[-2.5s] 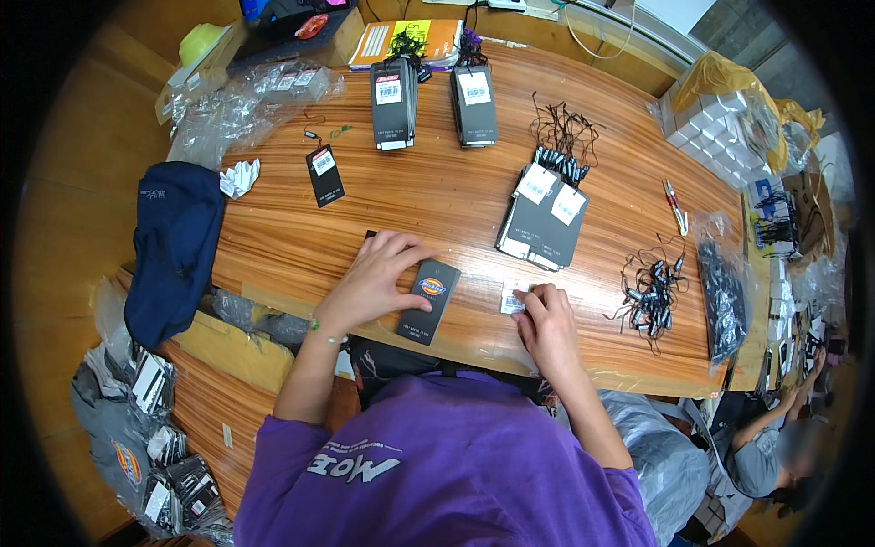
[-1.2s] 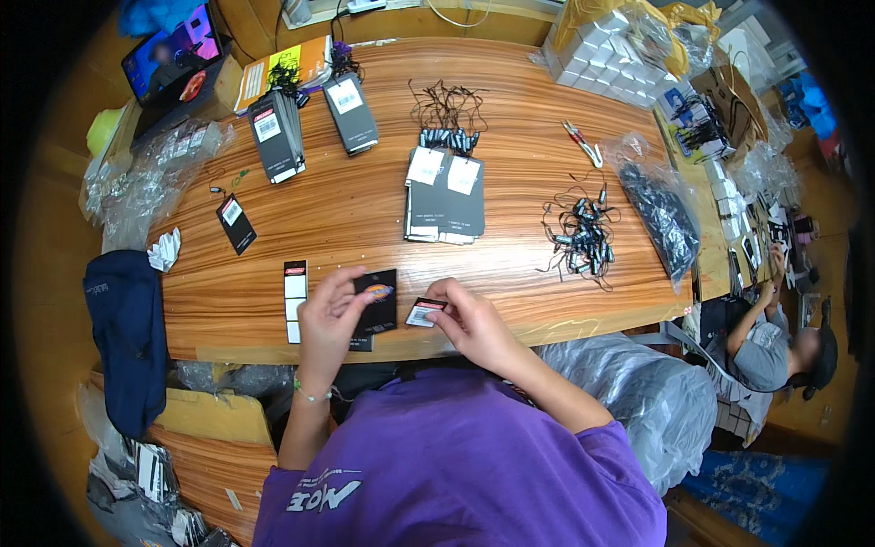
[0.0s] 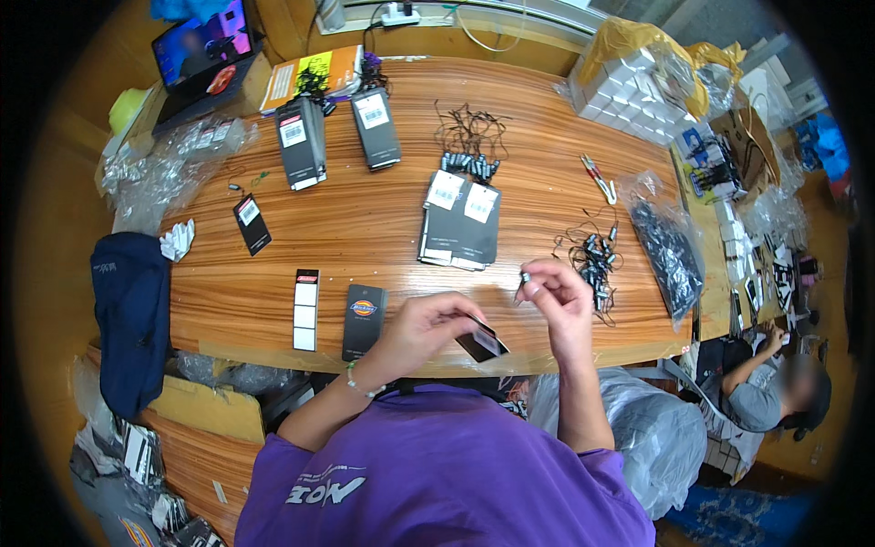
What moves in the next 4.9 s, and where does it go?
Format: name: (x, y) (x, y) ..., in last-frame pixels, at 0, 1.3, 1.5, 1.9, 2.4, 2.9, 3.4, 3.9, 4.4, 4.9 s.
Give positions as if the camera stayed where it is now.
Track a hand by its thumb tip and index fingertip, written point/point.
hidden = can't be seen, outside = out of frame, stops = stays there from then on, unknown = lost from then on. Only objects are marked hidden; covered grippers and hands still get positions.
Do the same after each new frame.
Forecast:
black logo hang tag: (481, 342) (453, 316) (444, 287) (441, 283) (436, 296) (434, 289) (439, 282) (431, 258) (444, 309) (486, 256)
small white barcode tag: (484, 338) (462, 307) (445, 277) hidden hidden hidden hidden hidden (444, 294) hidden
black string with plastic seal: (524, 284) (521, 275) (501, 272) (457, 326) (455, 318) (449, 320) (432, 329) (483, 271) (491, 254) (532, 274)
left hand: (471, 327)/(479, 322) (447, 298)/(453, 287) (434, 278)/(434, 260) (431, 274)/(429, 262) (438, 284)/(439, 271) (443, 289)/(446, 275) (451, 292)/(450, 279) (446, 299)/(458, 289) (428, 288)/(434, 268) (306, 280)/(297, 246)
right hand: (528, 287)/(529, 263) (575, 256)/(574, 237) (506, 273)/(513, 255) (462, 279)/(470, 269) (460, 277)/(469, 269) (461, 279)/(480, 269) (470, 273)/(477, 254) (493, 259)/(488, 259) (540, 233)/(547, 205) (578, 281)/(577, 269)

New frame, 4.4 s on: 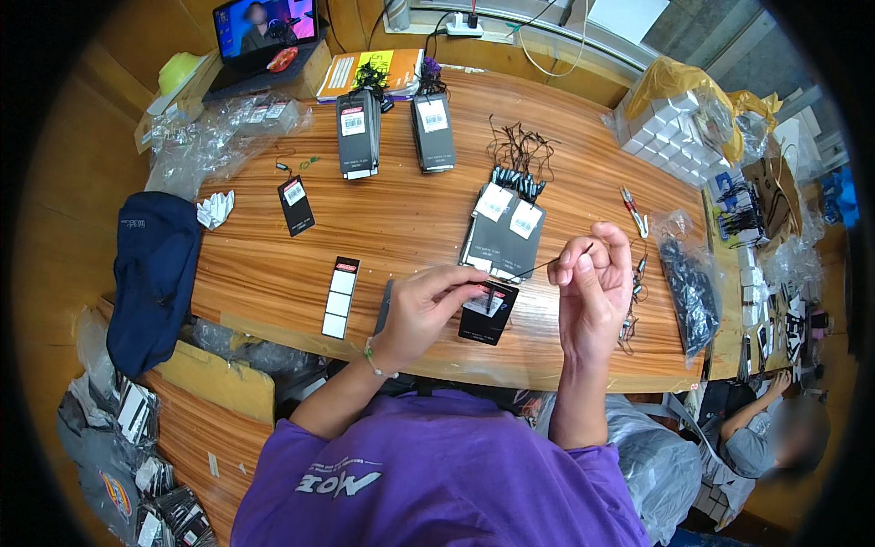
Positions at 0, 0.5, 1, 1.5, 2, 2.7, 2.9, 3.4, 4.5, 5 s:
black logo hang tag: (487, 313) (539, 268) (539, 326) (475, 295) (462, 301) (495, 313) (494, 320) hidden (479, 265) (474, 302)
black string with plastic seal: (540, 267) (576, 289) (562, 326) hidden hidden (505, 275) (502, 274) (489, 269) (492, 264) (485, 271)
narrow tag with white labels: (340, 297) (339, 297) (335, 287) (465, 268) (461, 273) (457, 287) (456, 292) hidden hidden hidden
left hand: (471, 292)/(479, 274) (346, 268)/(342, 234) (334, 283)/(331, 263) (470, 270)/(472, 251) (474, 283)/(480, 268) (474, 288)/(478, 272) (490, 290)/(488, 273) (485, 280)/(482, 267) (461, 271)/(460, 255) (470, 280)/(471, 263)
right hand: (587, 253)/(596, 229) (617, 301)/(616, 290) (601, 303)/(612, 291) (495, 271)/(503, 248) (495, 265)/(497, 249) (591, 229)/(577, 231) (591, 228)/(576, 228) (568, 234)/(557, 234) (520, 269)/(529, 252) (499, 274)/(507, 264)

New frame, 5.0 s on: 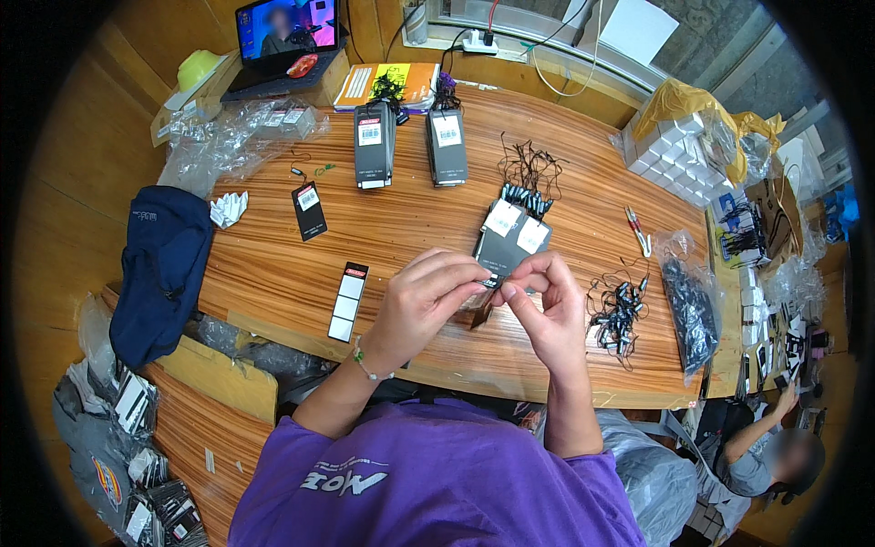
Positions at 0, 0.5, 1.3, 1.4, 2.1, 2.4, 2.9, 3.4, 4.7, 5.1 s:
black logo hang tag: (481, 313) (471, 332) (479, 298) (485, 295) (523, 256) (527, 256) hidden hidden hidden hidden
small white barcode tag: hidden hidden (500, 310) (500, 305) (532, 240) (535, 236) hidden hidden hidden hidden
black string with plastic seal: (494, 283) (491, 303) (524, 254) (529, 256) (566, 190) (542, 188) hidden hidden hidden hidden
bundle of strung dark tags: (513, 238) (513, 238) (513, 238) (513, 238) (513, 238) (513, 238) (511, 249) (513, 258) (527, 236) (523, 247)
left hand: (479, 291)/(481, 275) (479, 304)/(483, 288) (489, 292)/(472, 263) (494, 294)/(484, 255) (535, 239)/(533, 218) (519, 238)/(517, 198) (495, 245)/(479, 223) (520, 234)/(513, 233) (493, 211)/(483, 206) (521, 230)/(514, 218)
right hand: (507, 287)/(515, 277) (499, 305)/(509, 295) (532, 259)/(516, 271) (536, 263)/(520, 268) (603, 124)/(593, 132) (553, 146)/(546, 156) (549, 232)/(556, 225) (535, 231)/(537, 234) (586, 215)/(582, 206) (551, 216)/(548, 204)

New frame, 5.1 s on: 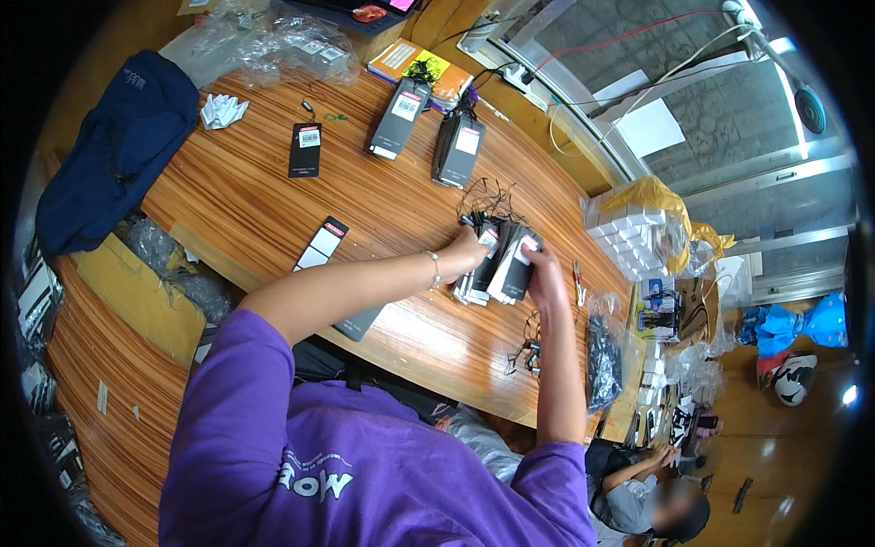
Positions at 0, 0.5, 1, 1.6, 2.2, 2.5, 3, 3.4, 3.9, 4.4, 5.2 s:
bundle of strung dark tags: (496, 263) (493, 268) (495, 274) (544, 283) (542, 258) (540, 252) (508, 247) (489, 256) (494, 258) (504, 263) (495, 264)
left hand: (487, 248)/(481, 236) (490, 237)/(491, 237) (506, 242)/(491, 241) (508, 257)/(497, 255) (540, 304)/(554, 218) (527, 283)/(526, 259) (467, 234)/(481, 226) (478, 267)/(492, 228) (502, 252)/(498, 221) (504, 259)/(501, 232) (502, 256)/(503, 238)
right hand: (522, 245)/(521, 235) (502, 255)/(511, 239) (501, 266)/(503, 249) (535, 280)/(533, 250) (574, 275)/(546, 235) (568, 274)/(547, 230) (520, 277)/(516, 235) (491, 287)/(505, 232) (491, 285)/(503, 238) (490, 284)/(511, 250) (487, 282)/(502, 255)

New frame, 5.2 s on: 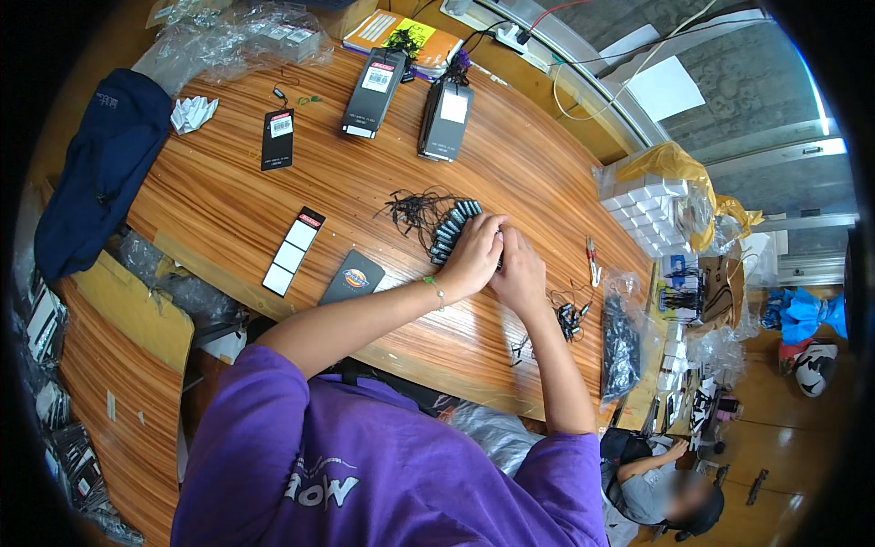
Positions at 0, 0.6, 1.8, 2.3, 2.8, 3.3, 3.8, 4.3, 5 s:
bundle of strung dark tags: (489, 248) (556, 202) (651, 183) (608, 132) (595, 129) (558, 179) (481, 222) (452, 231) (427, 223)
left hand: (503, 236)/(503, 215) (545, 264)/(535, 145) (509, 284)/(518, 221) (523, 194)/(545, 136) (433, 91)/(474, 88) (438, 65)/(473, 85) (461, 61)/(491, 87) (485, 59)/(511, 88) (491, 50)/(488, 83)
right hand: (488, 264)/(503, 235) (589, 224)/(575, 172) (636, 215)/(637, 176) (577, 159)/(586, 122) (556, 155)/(572, 127) (533, 180)/(529, 158) (469, 217)/(470, 191) (440, 226)/(447, 187) (409, 233)/(422, 178)

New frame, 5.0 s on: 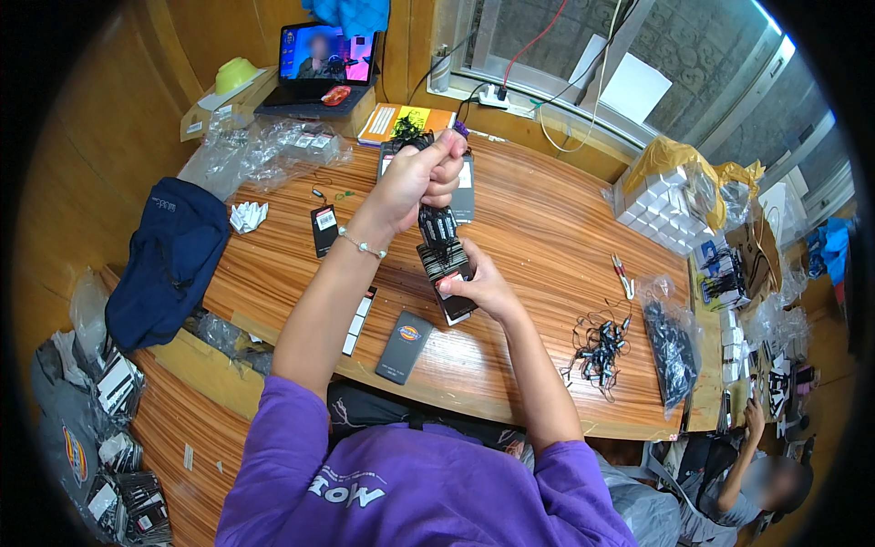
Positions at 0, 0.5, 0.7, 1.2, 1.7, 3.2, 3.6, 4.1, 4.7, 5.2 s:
bundle of strung dark tags: (447, 273) (391, 247) (372, 234) (310, 246) (291, 260) (449, 339) (480, 332) (457, 248) (466, 261) (453, 260)
bundle of strung dark tags: (462, 191) (462, 191) (467, 190) (455, 190) (446, 190) (499, 117) (491, 90) (511, 111) (469, 43) (487, 110)
left hand: (449, 129)/(456, 155) (407, 104)/(410, 133) (366, 104)/(370, 132) (306, 121)/(316, 150) (293, 132)/(303, 155) (518, 218)/(528, 250) (521, 228)/(547, 209) (426, 163)/(472, 172) (433, 184)/(469, 169) (435, 189)/(465, 206)
right hand: (438, 285)/(442, 241) (466, 197)/(476, 185) (457, 170)/(469, 185) (428, 170)/(445, 180) (423, 181)/(438, 177) (554, 132)/(475, 89) (533, 123)/(463, 84) (543, 150)/(476, 88) (457, 93)/(427, 55) (477, 144)/(464, 119)

